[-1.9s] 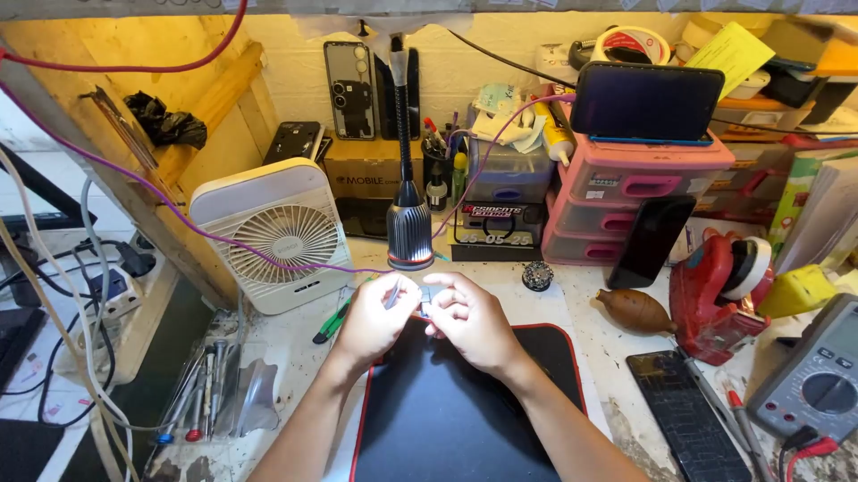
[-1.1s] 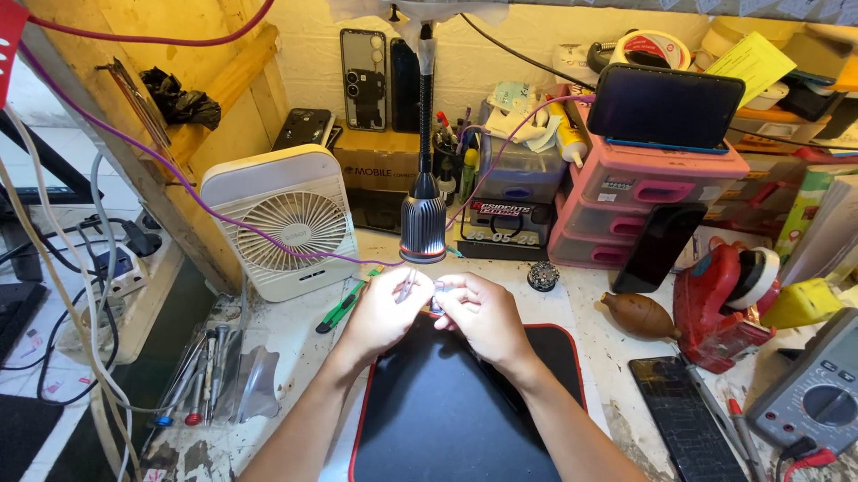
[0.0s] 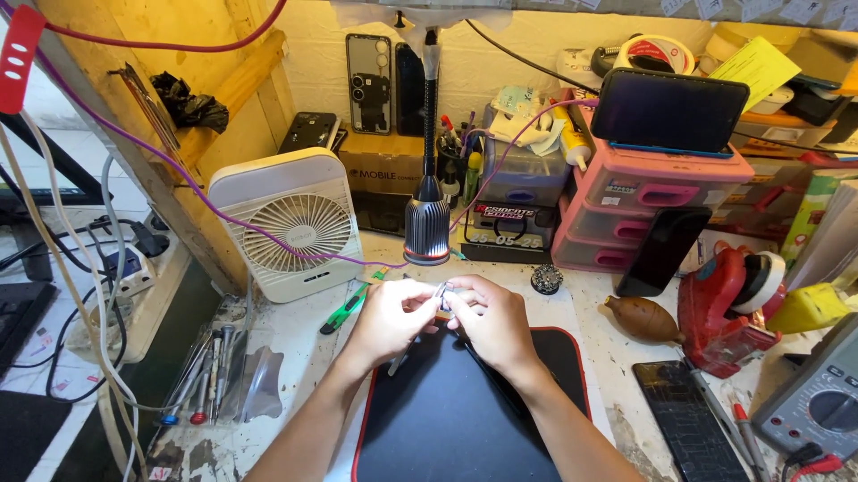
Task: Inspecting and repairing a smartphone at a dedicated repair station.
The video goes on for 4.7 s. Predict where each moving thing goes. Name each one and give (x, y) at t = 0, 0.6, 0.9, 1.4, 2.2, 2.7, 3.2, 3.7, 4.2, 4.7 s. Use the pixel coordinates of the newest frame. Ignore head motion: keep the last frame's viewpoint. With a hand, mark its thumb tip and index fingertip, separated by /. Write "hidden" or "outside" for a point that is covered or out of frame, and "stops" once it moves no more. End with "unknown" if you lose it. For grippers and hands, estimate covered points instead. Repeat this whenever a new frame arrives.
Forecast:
SIM card tray: (441, 296) (442, 298) (445, 298) (444, 294) (438, 288) (438, 288) (450, 291) (464, 287) (447, 293) (443, 298)
left hand: (442, 299)/(445, 294) (438, 297)/(442, 312) (440, 297)/(439, 315) (430, 289)/(438, 300) (418, 285)/(429, 293) (417, 284)/(426, 288) (439, 291)/(442, 304) (421, 292)/(435, 281) (436, 297)/(449, 305) (430, 297)/(439, 296)
right hand: (452, 299)/(445, 284) (452, 300)/(446, 288) (454, 300)/(446, 289) (456, 298)/(448, 287) (454, 301)/(451, 285) (456, 301)/(450, 278) (450, 294)/(446, 275) (465, 281)/(458, 279) (458, 296)/(449, 288) (453, 299)/(440, 293)

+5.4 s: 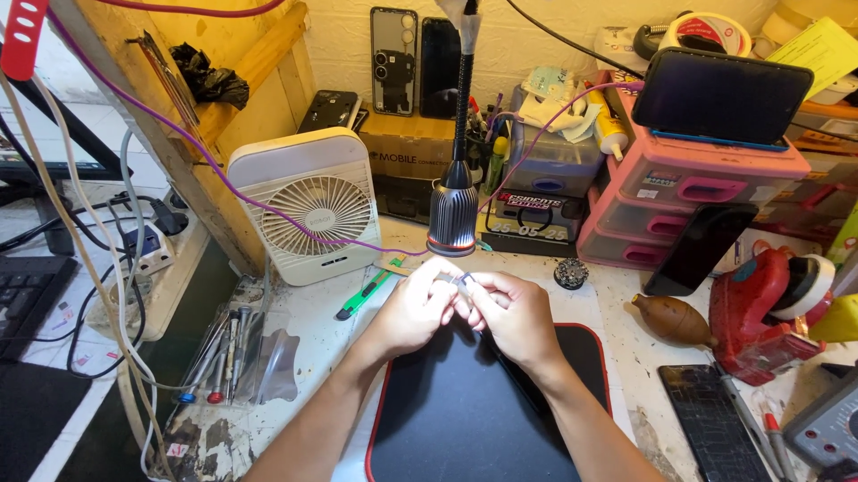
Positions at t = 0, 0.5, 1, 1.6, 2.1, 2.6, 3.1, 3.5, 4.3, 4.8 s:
left hand: (453, 284)/(470, 291) (455, 286)/(469, 297) (459, 281)/(471, 285) (461, 284)/(470, 268) (455, 288)/(465, 286) (454, 285)/(462, 270) (453, 286)/(465, 278) (452, 289)/(466, 280) (452, 285)/(456, 309) (447, 278)/(455, 294)

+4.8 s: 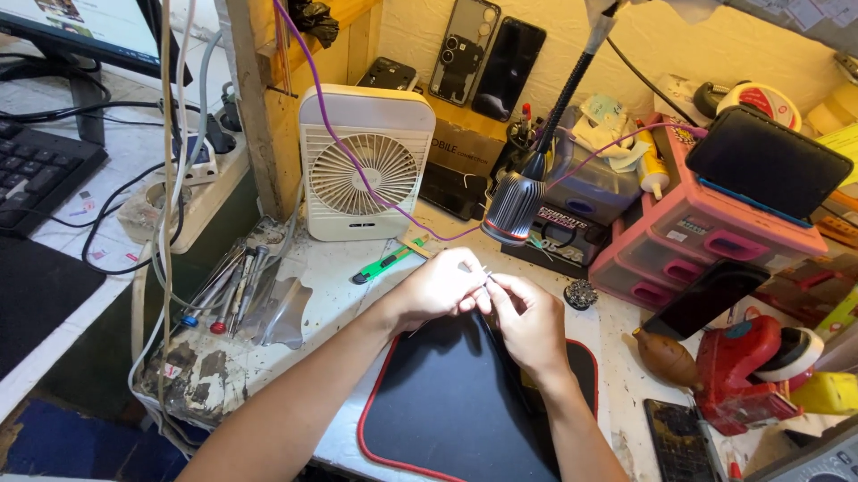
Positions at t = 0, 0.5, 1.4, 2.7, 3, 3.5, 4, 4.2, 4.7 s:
metal tweezers: hidden (428, 334) hidden (423, 287) stops
left hand: (482, 273)/(487, 290) (483, 277)/(487, 271) (493, 274)/(495, 290) (486, 281)/(493, 292) (488, 275)/(491, 294) (485, 276)/(488, 303) (483, 278)/(486, 304) (483, 277)/(484, 304) (481, 279)/(476, 299)

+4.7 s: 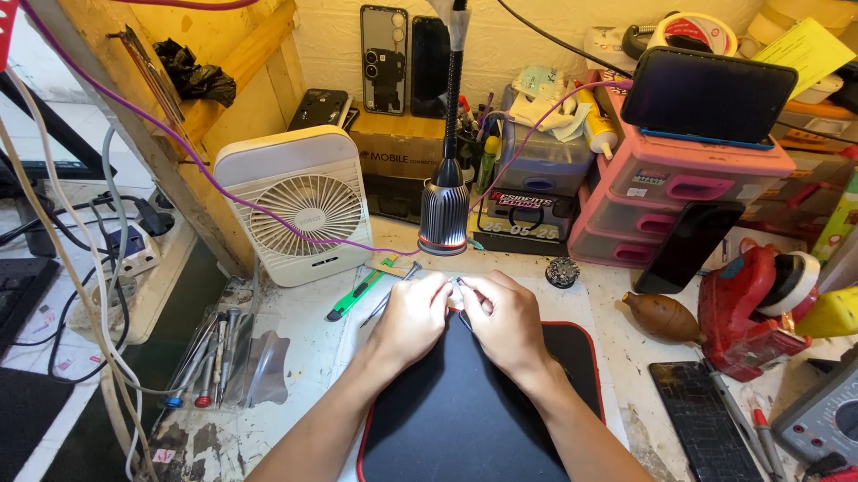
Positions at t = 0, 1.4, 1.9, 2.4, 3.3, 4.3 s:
left hand: (445, 283)/(445, 304) (443, 293)/(442, 294) (443, 293)/(442, 293) (442, 291)/(444, 293) (445, 288)/(449, 288) (443, 275)/(447, 281)

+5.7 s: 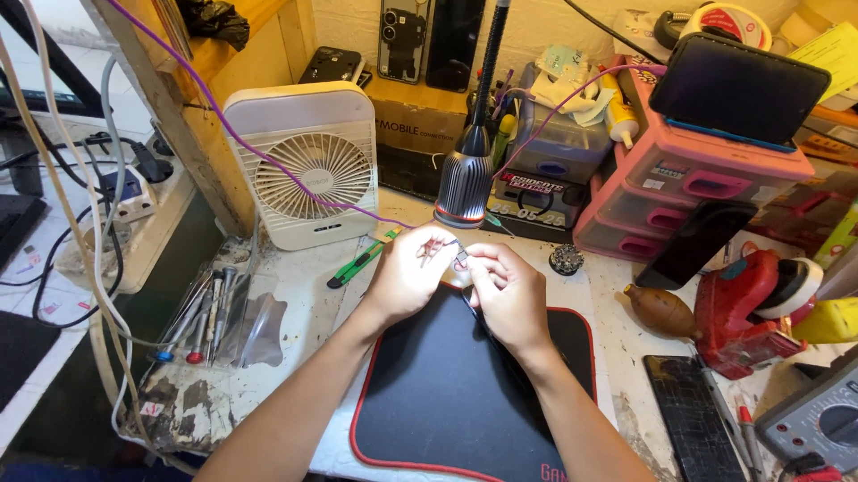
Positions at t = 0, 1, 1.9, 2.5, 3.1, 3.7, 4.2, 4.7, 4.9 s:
SIM card tray: (460, 256) (447, 253) (454, 252) (495, 245) (470, 274) (457, 256) (462, 261) stops
black smartphone with cracked screen: (487, 329) (487, 329) (487, 329) (487, 329) (487, 329) (535, 326) (502, 303) stops
left hand: (460, 251)/(464, 244) (437, 241)/(441, 238) (445, 245)/(452, 248) (439, 274)/(454, 252) (459, 264)/(465, 269) (443, 253)/(452, 252) (456, 252)/(467, 256) stops
right hand: (474, 264)/(467, 252) (473, 269)/(463, 276) (469, 262)/(457, 271) (508, 254)/(499, 271) (486, 272)/(481, 278) (483, 290)/(500, 260) (485, 257)/(516, 240) (491, 250)/(518, 240) (495, 248)/(515, 243)

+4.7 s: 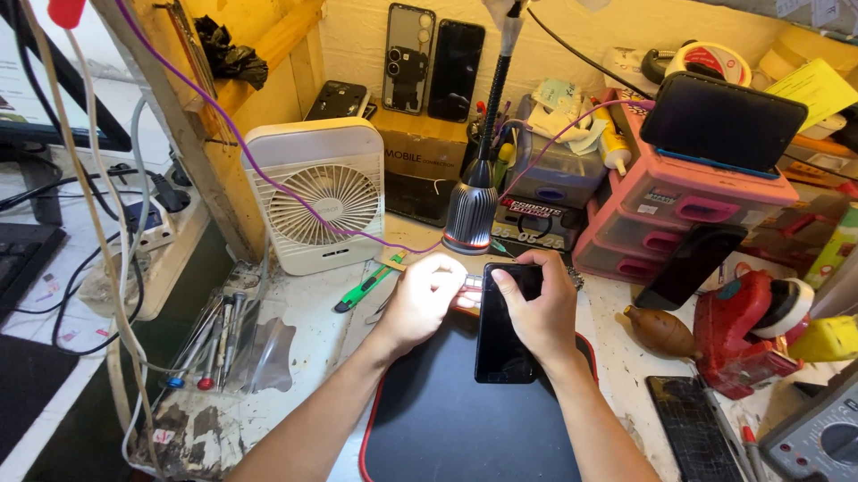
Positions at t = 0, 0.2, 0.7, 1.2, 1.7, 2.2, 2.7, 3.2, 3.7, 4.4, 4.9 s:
black smartphone with cracked screen: (508, 323) (506, 325) (507, 327) (501, 332) (501, 334) (495, 335) (498, 334) (500, 331) (481, 321) (473, 321) (471, 322)
left hand: (457, 271)/(466, 274) (458, 275)/(465, 278) (463, 279)/(470, 277) (476, 291)/(485, 294) (481, 284)/(498, 287) (482, 291)/(491, 294) (491, 296)/(497, 297) (477, 290)/(491, 292) (471, 276)/(484, 274) (458, 265)/(477, 266) (456, 261)/(474, 260)
right hand: (495, 273)/(521, 263) (498, 271)/(517, 266) (502, 269)/(518, 266) (498, 273)/(513, 268) (506, 267)/(512, 267) (505, 271)/(511, 269) (509, 269)/(512, 269) (490, 272)/(503, 269) (521, 262)/(506, 256) stops

